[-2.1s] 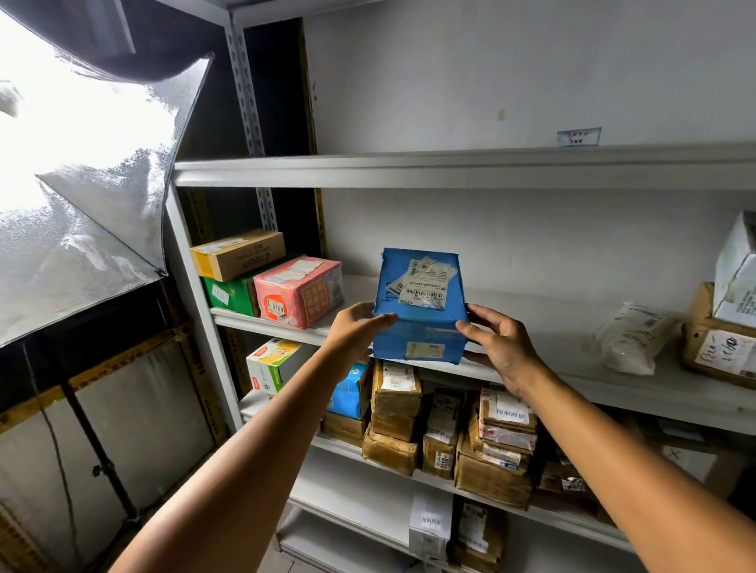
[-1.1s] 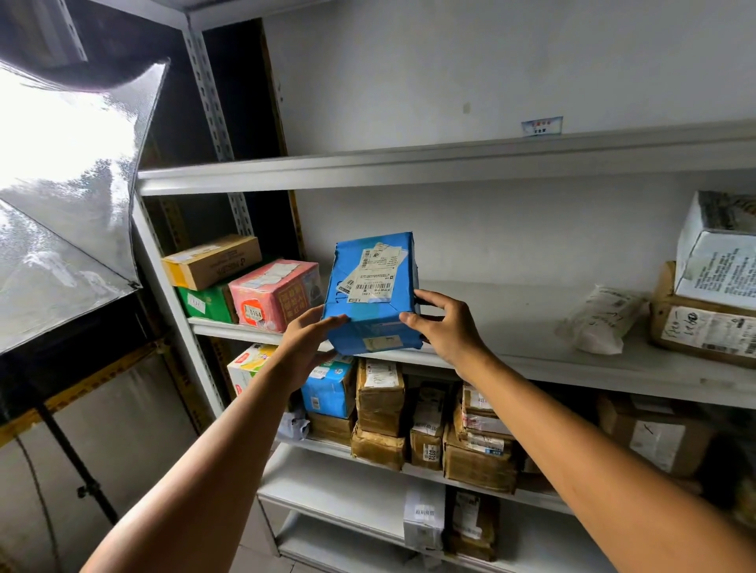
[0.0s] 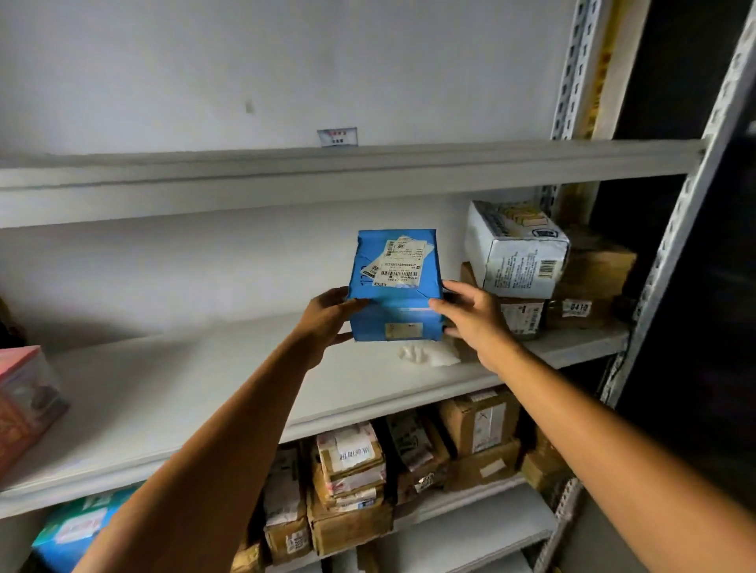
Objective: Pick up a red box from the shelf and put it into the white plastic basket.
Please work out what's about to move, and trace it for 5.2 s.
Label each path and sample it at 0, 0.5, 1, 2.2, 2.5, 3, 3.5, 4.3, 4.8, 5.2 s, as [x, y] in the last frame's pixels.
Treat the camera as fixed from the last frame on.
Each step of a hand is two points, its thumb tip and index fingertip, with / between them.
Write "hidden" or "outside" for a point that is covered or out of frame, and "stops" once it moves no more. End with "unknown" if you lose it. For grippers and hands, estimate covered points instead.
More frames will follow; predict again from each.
blue box with shipping labels: [396, 285] [441, 289] [447, 300] [398, 303] stops
red box with white label: [24, 402] [24, 402] [24, 402] [24, 402] [24, 402] [24, 402] outside [20, 415] [26, 411] [30, 413]
left hand: [368, 300]/[362, 293] [406, 289]/[400, 286] [416, 299]/[404, 289] [152, 454]/[137, 422] outside outside outside outside outside outside
right hand: [430, 304]/[440, 282] [460, 297]/[471, 282] [469, 307]/[480, 287] [304, 393]/[305, 365] [154, 440]/[164, 402] outside/[14, 406] outside outside/[25, 376] outside/[25, 379] outside/[3, 398]

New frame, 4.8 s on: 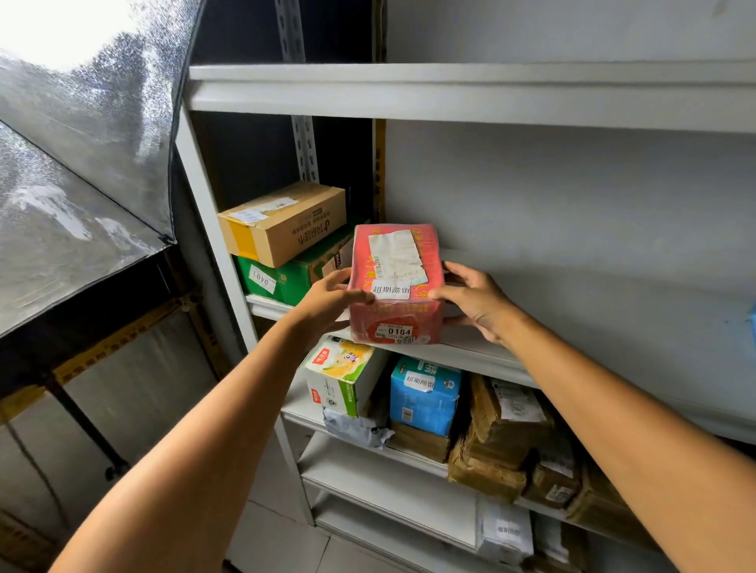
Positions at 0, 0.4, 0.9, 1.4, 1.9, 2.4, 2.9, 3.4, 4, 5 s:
red box with white label: [397, 284] [398, 287] [424, 301] [547, 375] outside outside outside hidden hidden hidden
left hand: [370, 303]/[362, 275] [361, 296]/[362, 281] [385, 317]/[382, 288] [520, 412]/[494, 358] outside/[751, 514] outside outside unknown
right hand: [426, 293]/[438, 263] [427, 304]/[434, 273] [455, 322]/[469, 291] [616, 434]/[631, 380] outside outside unknown

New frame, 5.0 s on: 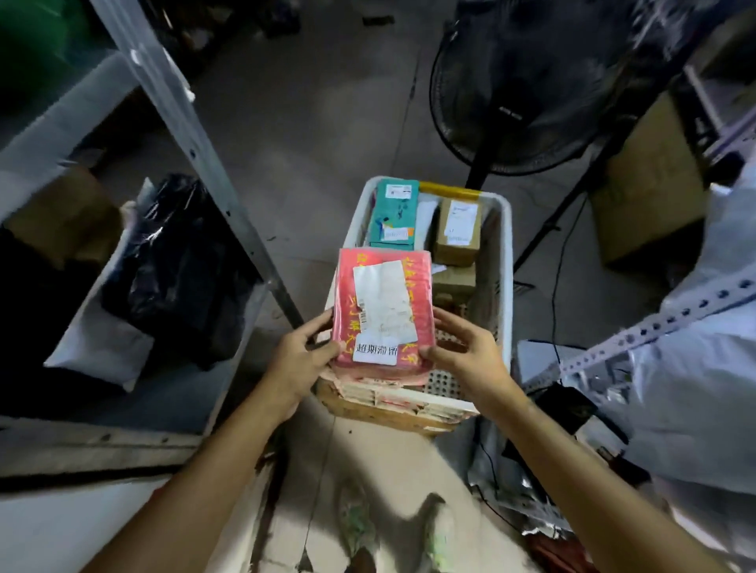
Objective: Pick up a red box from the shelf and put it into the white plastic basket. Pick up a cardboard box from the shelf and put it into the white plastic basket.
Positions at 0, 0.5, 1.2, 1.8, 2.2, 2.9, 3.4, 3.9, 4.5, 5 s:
left hand: [345, 345]/[337, 307] [363, 336]/[355, 309] [367, 332]/[361, 309] [367, 331]/[360, 307] [366, 325]/[361, 307] [338, 279]/[338, 265] [134, 454]/[129, 424] unknown
right hand: [422, 352]/[427, 308] [417, 338]/[422, 307] [408, 336]/[414, 313] [408, 336]/[416, 314] [409, 335]/[415, 314] [417, 277]/[418, 256] [288, 364]/[271, 332] unknown

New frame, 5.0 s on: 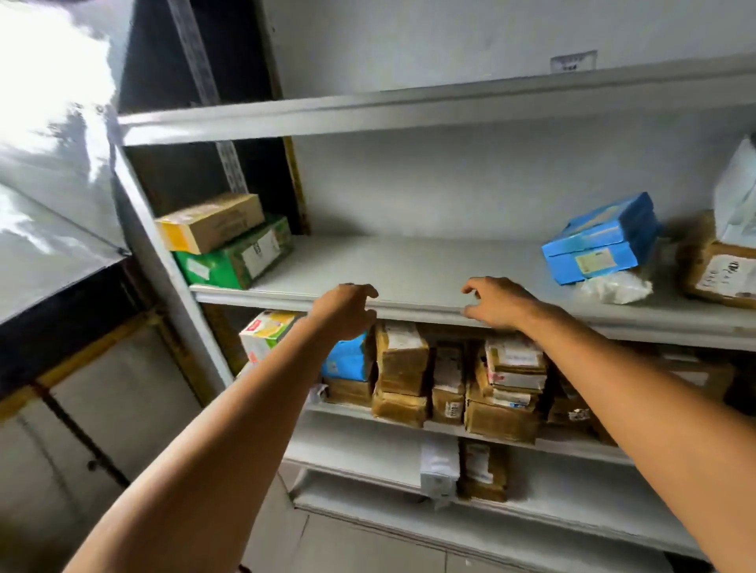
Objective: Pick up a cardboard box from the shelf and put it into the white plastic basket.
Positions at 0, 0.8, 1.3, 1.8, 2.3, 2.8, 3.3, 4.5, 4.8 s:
brown taped cardboard box: [211, 222] [211, 222] [211, 222] [207, 223] [210, 225] [249, 220] [312, 231] [500, 282] [567, 321]
left hand: [373, 311]/[374, 292] [168, 274]/[172, 258] [149, 257]/[145, 240] [165, 240]/[153, 228] [179, 224]/[169, 228] [210, 234]/[214, 220] [279, 244]/[279, 234] [456, 296]/[461, 277] [507, 326]/[518, 309]
right hand: [460, 310]/[462, 288] [254, 262]/[260, 245] [217, 237]/[223, 225] [208, 225]/[224, 214] [217, 218]/[222, 227] [255, 232]/[273, 216] [323, 244]/[336, 225] [508, 318]/[535, 293] [566, 365]/[605, 342]

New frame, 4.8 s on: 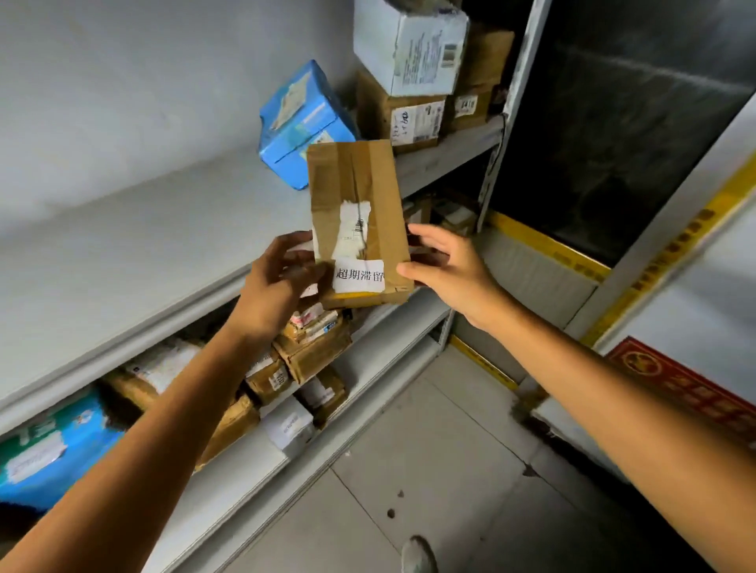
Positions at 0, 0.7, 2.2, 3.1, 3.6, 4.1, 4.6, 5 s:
brown taped cardboard box: [359, 222] [650, 250] outside outside outside outside outside outside
left hand: [320, 262]/[315, 237] [596, 271]/[601, 249] outside outside outside outside outside outside
right hand: [396, 267]/[406, 225] [667, 302]/[682, 275] outside outside outside outside outside outside

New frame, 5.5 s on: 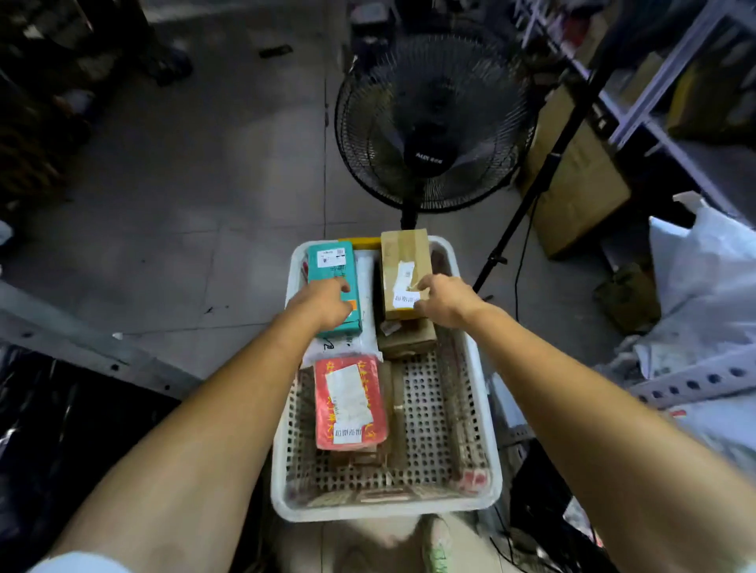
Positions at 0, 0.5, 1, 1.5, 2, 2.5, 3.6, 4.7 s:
left hand: [347, 302]/[347, 285] [268, 409]/[260, 388] outside unknown
right hand: [415, 302]/[419, 283] [379, 372]/[376, 341] outside unknown

